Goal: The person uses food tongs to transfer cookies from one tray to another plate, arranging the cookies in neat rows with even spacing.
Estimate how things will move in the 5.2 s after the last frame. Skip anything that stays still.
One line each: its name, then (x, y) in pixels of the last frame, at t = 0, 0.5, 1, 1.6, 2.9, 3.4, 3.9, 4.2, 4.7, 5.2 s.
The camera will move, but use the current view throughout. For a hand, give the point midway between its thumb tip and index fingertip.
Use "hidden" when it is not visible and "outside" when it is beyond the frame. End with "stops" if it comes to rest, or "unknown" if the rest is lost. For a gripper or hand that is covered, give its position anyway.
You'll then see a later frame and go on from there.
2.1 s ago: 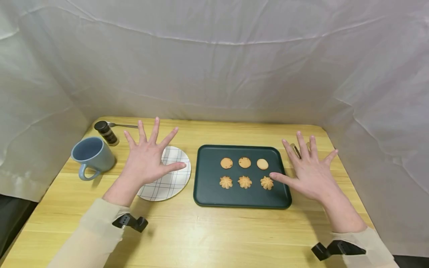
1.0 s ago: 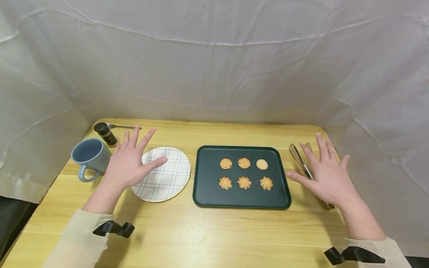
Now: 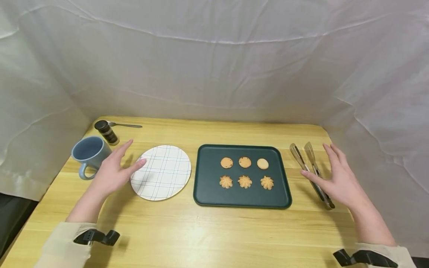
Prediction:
metal food tongs: (314, 175) (314, 175) (314, 175) (314, 174) (311, 160) (299, 162) (292, 167) stops
left hand: (139, 149) (138, 154) (138, 158) (138, 162) stops
right hand: (316, 157) (318, 161) (317, 166) (313, 169) (314, 164) (301, 164) (294, 169) (292, 168) stops

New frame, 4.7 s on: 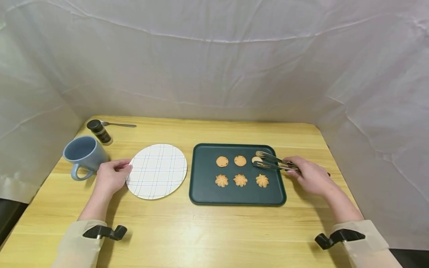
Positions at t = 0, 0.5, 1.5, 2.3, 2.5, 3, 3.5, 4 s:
metal food tongs: (284, 165) (284, 163) (261, 152) (228, 150) (222, 152) (211, 155) (204, 157) (203, 158)
pale plain round cookie: (257, 161) (256, 159) (232, 151) (201, 152) (195, 154) (184, 158) (178, 161) (177, 163)
right hand: (287, 165) (286, 164) (263, 153) (231, 151) (224, 153) (212, 156) (204, 158) (202, 158)

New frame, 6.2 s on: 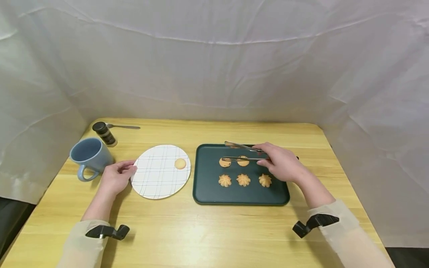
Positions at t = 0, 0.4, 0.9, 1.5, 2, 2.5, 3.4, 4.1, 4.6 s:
metal food tongs: (255, 154) (264, 156) (269, 161) (269, 161) (269, 161) (269, 159) (248, 151) (222, 150) (205, 154)
round chocolate chip cookie: (243, 161) (243, 161) (243, 161) (243, 160) (242, 160) (241, 157) (218, 152) (194, 153) (177, 159)
right hand: (257, 155) (264, 157) (269, 162) (270, 162) (270, 162) (270, 159) (249, 152) (223, 151) (206, 155)

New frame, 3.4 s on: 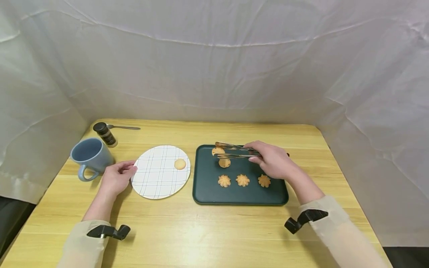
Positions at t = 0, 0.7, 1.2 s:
metal food tongs: (247, 151) (221, 150) (204, 155)
round chocolate chip cookie: (218, 152) (194, 154) (177, 159)
right hand: (248, 153) (223, 152) (206, 155)

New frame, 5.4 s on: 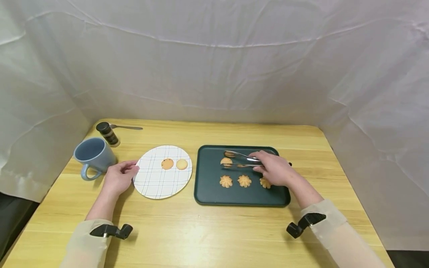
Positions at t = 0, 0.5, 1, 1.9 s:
metal food tongs: (253, 162) (252, 161) (252, 160) (235, 151)
round chocolate chip cookie: (227, 162) (226, 162) (225, 161) (207, 153)
right hand: (252, 161) (252, 161) (252, 161) (235, 153)

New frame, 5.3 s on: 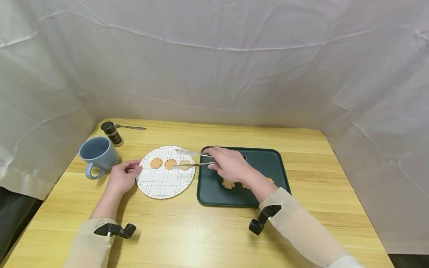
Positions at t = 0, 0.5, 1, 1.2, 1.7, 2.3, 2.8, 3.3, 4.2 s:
metal food tongs: (205, 159) (227, 161) (248, 167) (251, 172) (257, 180) (256, 180) (256, 180) (253, 175) (226, 169)
flower-shaped butter cookie: (229, 183) (229, 183) (229, 183) (229, 183) (229, 183) (228, 180) (228, 180) (223, 174) (196, 171)
right hand: (206, 159) (228, 162) (247, 169) (252, 173) (257, 180) (257, 182) (256, 181) (253, 177) (226, 170)

